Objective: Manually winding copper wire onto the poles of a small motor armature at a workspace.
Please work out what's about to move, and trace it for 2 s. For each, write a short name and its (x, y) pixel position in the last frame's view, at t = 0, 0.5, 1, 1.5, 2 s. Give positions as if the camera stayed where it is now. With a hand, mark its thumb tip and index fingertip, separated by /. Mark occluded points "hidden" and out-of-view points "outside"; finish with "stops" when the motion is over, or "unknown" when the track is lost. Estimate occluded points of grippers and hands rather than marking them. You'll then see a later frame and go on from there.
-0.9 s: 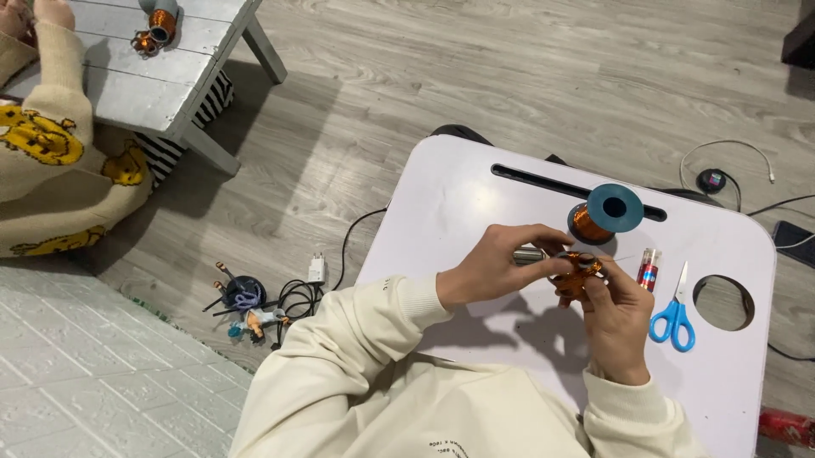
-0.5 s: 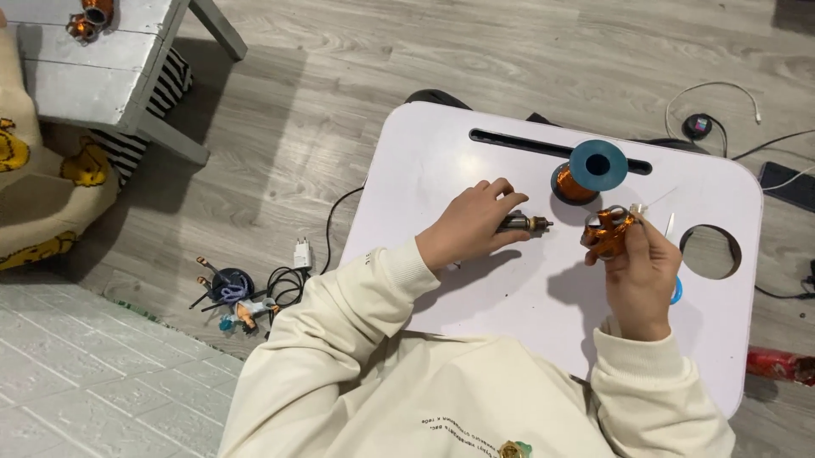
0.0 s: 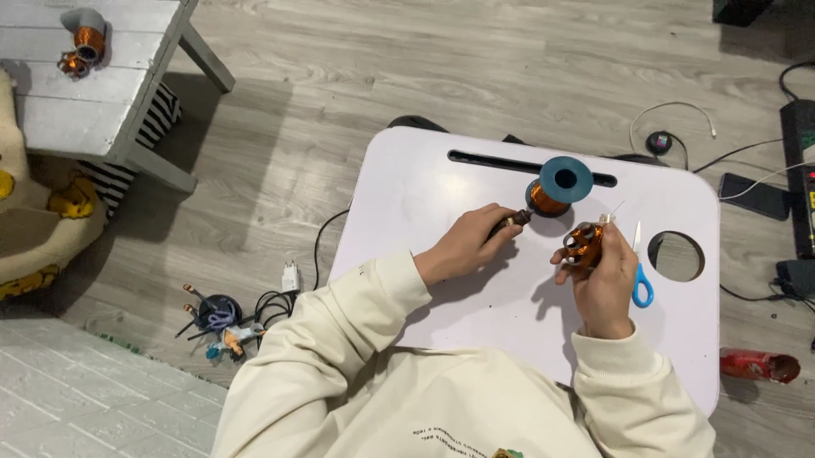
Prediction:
copper-wound motor armature: (582, 247) (615, 212) (590, 218) (590, 243) (578, 252)
dark cylindrical metal rotor with shaft: (508, 224) (550, 175) (534, 176) (540, 192) (528, 197)
left hand: (519, 226)/(518, 219) (608, 206)/(614, 163) (605, 183)/(599, 183) (608, 205)/(601, 199) (596, 201)/(595, 196)
right hand: (612, 225)/(580, 234) (647, 174)/(616, 198) (631, 175)/(588, 191) (618, 202)/(592, 205) (585, 209)/(569, 229)

